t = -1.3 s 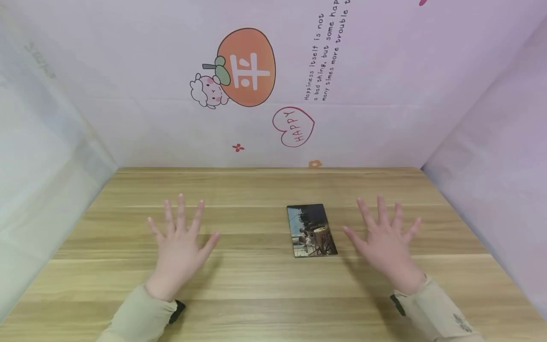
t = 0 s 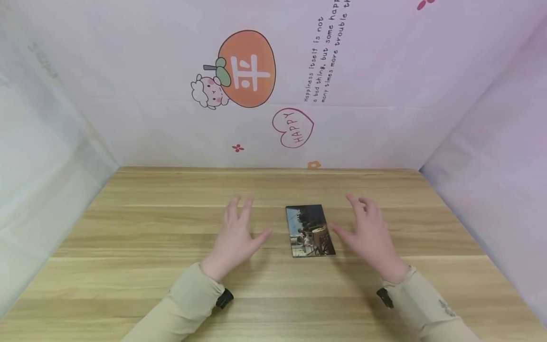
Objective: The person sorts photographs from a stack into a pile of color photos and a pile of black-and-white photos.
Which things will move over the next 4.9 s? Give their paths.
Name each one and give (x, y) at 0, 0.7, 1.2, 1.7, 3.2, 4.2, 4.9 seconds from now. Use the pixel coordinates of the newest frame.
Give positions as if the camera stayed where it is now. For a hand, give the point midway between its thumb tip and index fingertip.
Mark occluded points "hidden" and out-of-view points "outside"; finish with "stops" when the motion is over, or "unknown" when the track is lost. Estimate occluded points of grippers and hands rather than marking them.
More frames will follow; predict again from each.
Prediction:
left hand: (267, 212) (280, 219) (287, 221) (291, 222) (295, 225) stops
right hand: (345, 211) (343, 215) (341, 218) (340, 218) (341, 218) (332, 222) (335, 219)

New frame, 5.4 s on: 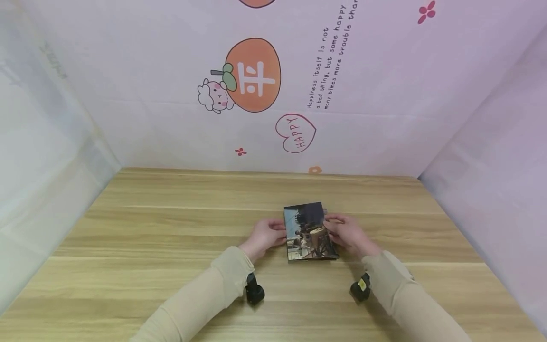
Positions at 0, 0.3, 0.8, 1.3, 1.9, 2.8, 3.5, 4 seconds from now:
color photo with blue sky and trees: (307, 231) (297, 226) (265, 217) (252, 217) stops
left hand: (291, 228) (281, 223) (254, 212) (240, 211) (236, 210) (242, 209) (259, 217) (278, 222)
right hand: (329, 220) (319, 214) (290, 207) (279, 206) (279, 207) (278, 205) (291, 214) (307, 221)

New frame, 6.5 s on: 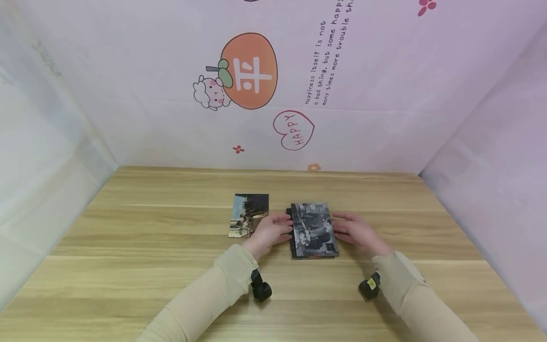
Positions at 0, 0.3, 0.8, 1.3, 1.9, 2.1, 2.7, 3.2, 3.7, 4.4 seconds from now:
black-and-white group photo: (314, 228) (313, 228) (308, 228) (294, 227) (274, 226) (266, 226) (235, 227) (209, 231) (193, 232) (191, 234)
left hand: (296, 222) (296, 222) (292, 222) (280, 220) (260, 220) (252, 220) (220, 221) (195, 226) (181, 227) (176, 229)
right hand: (338, 218) (338, 218) (332, 221) (321, 220) (301, 218) (292, 217) (262, 219) (239, 225) (223, 227) (221, 224)

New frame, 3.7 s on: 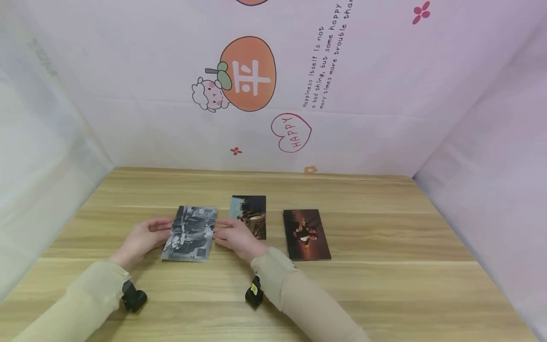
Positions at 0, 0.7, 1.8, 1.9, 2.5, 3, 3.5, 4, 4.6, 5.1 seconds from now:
left hand: (178, 228) (173, 230) (208, 219) (213, 218) (242, 218) (269, 221) (286, 224) (291, 224) (291, 226) (289, 229)
right hand: (220, 228) (218, 225) (247, 221) (252, 221) (279, 222) (304, 221) (322, 219) (332, 218) stops

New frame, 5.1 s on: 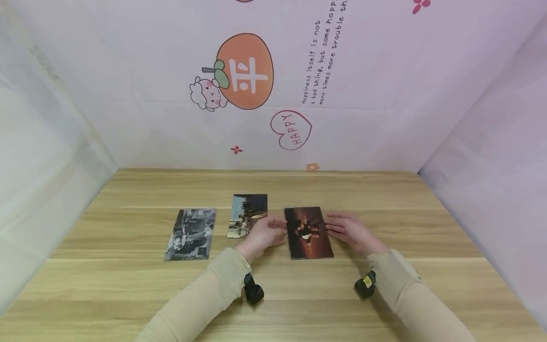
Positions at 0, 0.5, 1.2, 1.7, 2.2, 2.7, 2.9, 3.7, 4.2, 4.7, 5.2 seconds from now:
dark red sunset photo of a couple: (308, 232) (307, 231) (309, 229) (301, 228) (281, 227) (262, 220) (255, 217) (247, 214) stops
left hand: (291, 227) (291, 226) (292, 220) (285, 223) (267, 220) (249, 213) (241, 211) (235, 208) stops
right hand: (335, 218) (335, 218) (336, 218) (324, 218) (307, 215) (288, 207) (280, 205) (271, 204) stops

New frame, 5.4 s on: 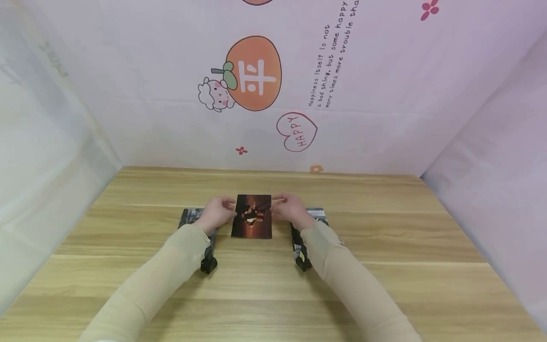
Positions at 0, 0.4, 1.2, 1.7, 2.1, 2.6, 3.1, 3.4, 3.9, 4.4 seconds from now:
black-and-white photo of a person in stripes: (317, 219) (317, 219) (317, 219) (317, 219) (317, 219) (317, 219) (317, 235) stops
left hand: (240, 207) (246, 207) (270, 216) (285, 220) (294, 224) (302, 224) (299, 227) stops
right hand: (277, 203) (281, 202) (304, 211) (318, 214) (330, 217) (336, 219) stops

